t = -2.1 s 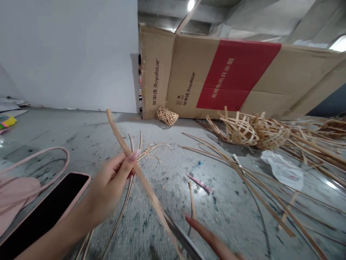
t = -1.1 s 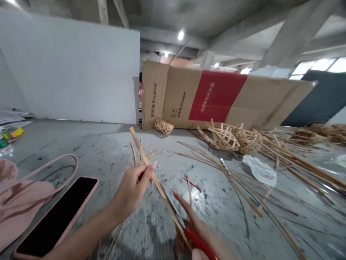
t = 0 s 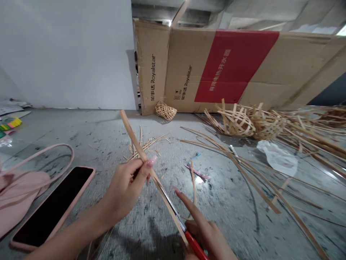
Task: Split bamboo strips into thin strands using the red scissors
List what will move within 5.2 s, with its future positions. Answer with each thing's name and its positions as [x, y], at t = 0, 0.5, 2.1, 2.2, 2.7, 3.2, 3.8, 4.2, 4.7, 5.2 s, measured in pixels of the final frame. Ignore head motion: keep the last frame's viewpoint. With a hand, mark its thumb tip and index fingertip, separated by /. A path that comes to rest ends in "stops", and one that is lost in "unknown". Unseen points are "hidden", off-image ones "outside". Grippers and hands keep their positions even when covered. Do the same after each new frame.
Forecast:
red and yellow scissors: [186, 232] [185, 238] [186, 236] [189, 240] [190, 241] [193, 244] [192, 243] [189, 238] [189, 236] [189, 236]
flat bamboo strip: [157, 182] [151, 185] [156, 190] [158, 193] [161, 200] [165, 204] [164, 205] [164, 204] [165, 205] [168, 211]
left hand: [153, 160]/[146, 182] [133, 140]/[128, 159] [145, 153]/[137, 173] [145, 154]/[137, 175] [140, 150]/[130, 174] [144, 155]/[132, 179] [145, 156]/[133, 182] [145, 155]/[135, 179] [144, 154]/[135, 177] [152, 162]/[141, 188]
right hand: outside/[175, 191] [179, 249]/[174, 196] [181, 249]/[179, 194] [177, 243]/[176, 194] [176, 250]/[177, 194] [172, 248]/[173, 192] [179, 253]/[175, 194] outside/[179, 194] [171, 255]/[174, 192] [172, 254]/[181, 189]

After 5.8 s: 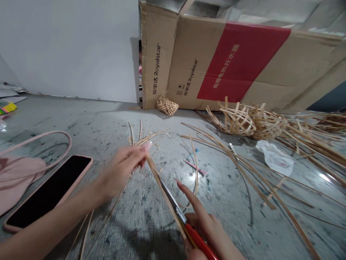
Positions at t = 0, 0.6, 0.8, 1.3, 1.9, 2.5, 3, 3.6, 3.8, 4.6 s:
red and yellow scissors: [185, 223] [183, 218] [184, 213] [181, 213] [180, 213] [182, 217] [187, 225] [185, 230] [184, 230] [182, 224]
flat bamboo strip: [169, 204] [169, 208] [175, 205] [171, 205] [168, 204] [170, 207] [173, 212] [170, 218] stops
left hand: [149, 144]/[141, 166] [150, 147]/[136, 161] [149, 146]/[136, 161] [148, 146]/[136, 161] [149, 146]/[136, 160] [152, 152]/[134, 164] [151, 179]/[153, 173] [151, 191]/[158, 184] [155, 196]/[163, 189] [155, 192]/[160, 185]
right hand: [176, 250]/[178, 181] [193, 255]/[176, 177] [195, 246]/[178, 173] [173, 234]/[177, 176] [171, 241]/[177, 176] [176, 252]/[177, 175] [188, 257]/[185, 185] [179, 256]/[182, 187] [185, 259]/[180, 192] [176, 248]/[180, 186]

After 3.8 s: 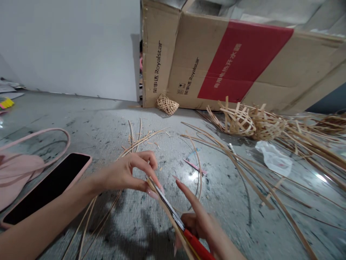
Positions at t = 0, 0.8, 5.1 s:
red and yellow scissors: [183, 230] [182, 223] [245, 119]
long flat bamboo strip: [272, 191] [272, 191] [257, 172]
left hand: [155, 196]/[164, 189] [156, 191]/[160, 184] [213, 253]/[210, 243]
right hand: [185, 259]/[179, 191] [176, 247]/[180, 185] [232, 117]/[231, 114]

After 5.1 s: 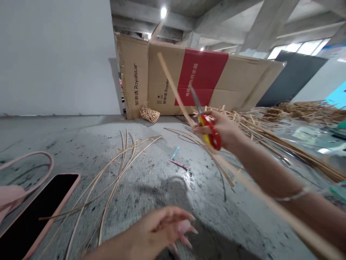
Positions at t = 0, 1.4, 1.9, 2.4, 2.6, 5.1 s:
red and yellow scissors: [204, 119] [182, 210] [184, 217] [181, 213] [178, 209] hidden
long flat bamboo strip: [216, 155] [127, 115] [113, 105] [102, 96] [101, 102] [110, 120]
left hand: [190, 217]/[193, 218] [148, 153]/[151, 158] [143, 153]/[151, 154] [142, 154]/[146, 154] [141, 156]/[146, 157] [145, 154]/[150, 157]
right hand: [196, 119]/[195, 117] [183, 219]/[173, 211] [176, 216]/[164, 217] [188, 220]/[169, 222] [181, 209]/[166, 220] unknown

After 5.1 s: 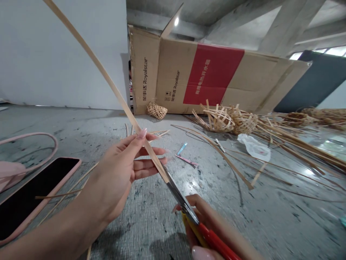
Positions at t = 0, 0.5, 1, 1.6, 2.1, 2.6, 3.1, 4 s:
long flat bamboo strip: [114, 87] [114, 93] [118, 96] [117, 95] [118, 95] [110, 95] [104, 94] [117, 97]
left hand: [150, 133]/[155, 138] [151, 130]/[156, 137] [151, 130]/[155, 136] [151, 130]/[155, 136] [152, 129]/[155, 135] [147, 126]/[148, 130] [135, 117]/[140, 127] [149, 126]/[154, 131]

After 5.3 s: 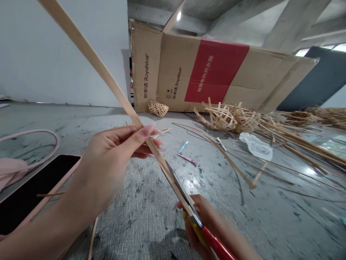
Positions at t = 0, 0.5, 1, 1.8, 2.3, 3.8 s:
red and yellow scissors: [199, 222] [198, 219] [198, 222] [194, 219] [191, 217] [194, 217]
left hand: [156, 126]/[159, 131] [154, 129]/[157, 132] [151, 121]/[158, 126] [154, 126]/[158, 131] [153, 127]/[158, 133] [142, 114]/[149, 122]

